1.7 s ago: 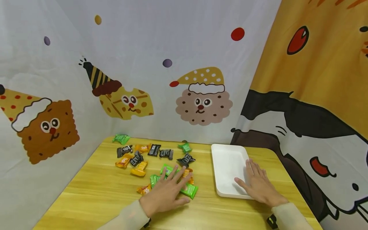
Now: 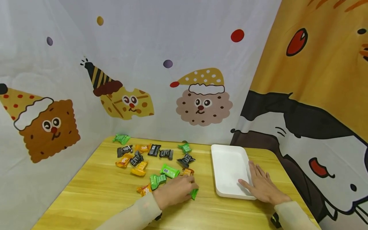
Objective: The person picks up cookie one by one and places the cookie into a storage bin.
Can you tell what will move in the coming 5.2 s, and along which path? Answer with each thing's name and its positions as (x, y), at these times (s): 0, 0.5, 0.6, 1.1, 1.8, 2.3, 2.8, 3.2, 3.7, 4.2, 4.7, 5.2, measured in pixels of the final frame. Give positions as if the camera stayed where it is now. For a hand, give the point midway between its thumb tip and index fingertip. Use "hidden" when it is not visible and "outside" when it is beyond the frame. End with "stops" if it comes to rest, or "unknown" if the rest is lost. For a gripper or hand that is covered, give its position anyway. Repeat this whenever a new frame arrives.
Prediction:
light green cookie packet with pink picture: (194, 193) (200, 187) (203, 185) (221, 178) (237, 179) (237, 179) (233, 178) (223, 179) stops
left hand: (195, 195) (202, 189) (205, 185) (223, 178) (239, 179) (237, 176) (231, 175) (223, 171) (202, 162) (190, 161) (191, 160) (193, 158)

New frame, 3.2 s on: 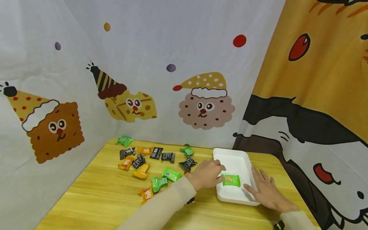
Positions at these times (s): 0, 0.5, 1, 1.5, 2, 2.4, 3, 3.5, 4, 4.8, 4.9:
black cookie packet: (188, 164) (188, 164) (188, 164) (191, 163) (193, 162) (193, 163) (193, 162) (197, 159) (209, 160) (223, 168) (224, 168)
left hand: (225, 175) (204, 165) (192, 164) (193, 163) (195, 161) (195, 161) (194, 160) (199, 158) (210, 159) (223, 168) (225, 169)
right hand: (249, 176) (242, 180) (243, 181) unknown

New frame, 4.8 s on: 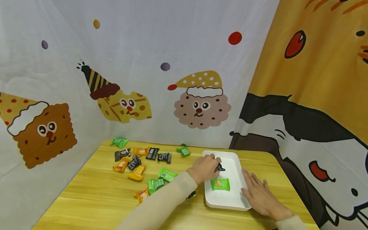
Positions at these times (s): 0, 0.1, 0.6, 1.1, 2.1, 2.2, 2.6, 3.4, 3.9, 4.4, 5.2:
black cookie packet: (220, 167) (221, 168) (229, 173) (233, 174) (226, 174) stops
left hand: (220, 168) (222, 169) (230, 174) (234, 174) (208, 170) (204, 169) (187, 172) (173, 179) stops

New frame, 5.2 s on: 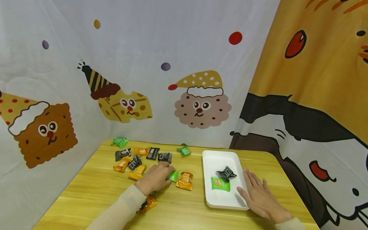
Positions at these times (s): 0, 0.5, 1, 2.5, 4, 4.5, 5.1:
light green cookie packet with barcode: (173, 176) (174, 175) (175, 172) (190, 167) (226, 163) (229, 166) (229, 165)
left hand: (174, 177) (175, 176) (176, 174) (191, 167) (226, 164) (227, 165) (229, 162)

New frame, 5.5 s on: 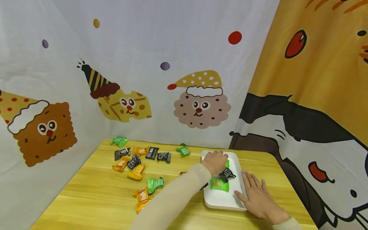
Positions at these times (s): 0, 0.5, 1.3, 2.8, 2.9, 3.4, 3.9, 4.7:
left hand: (227, 163) (224, 166) (214, 170) (158, 188) (156, 190) (152, 196) stops

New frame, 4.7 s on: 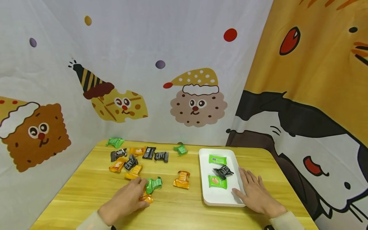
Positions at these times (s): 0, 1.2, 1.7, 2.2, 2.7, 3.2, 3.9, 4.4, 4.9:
pair of orange cookie packets: (145, 198) (143, 198) (151, 195) (162, 194) (176, 192) (192, 189) (214, 186) (229, 185) (232, 189)
left hand: (150, 196) (147, 195) (154, 192) (164, 189) (178, 186) (195, 184) (216, 181) (230, 181) (235, 184)

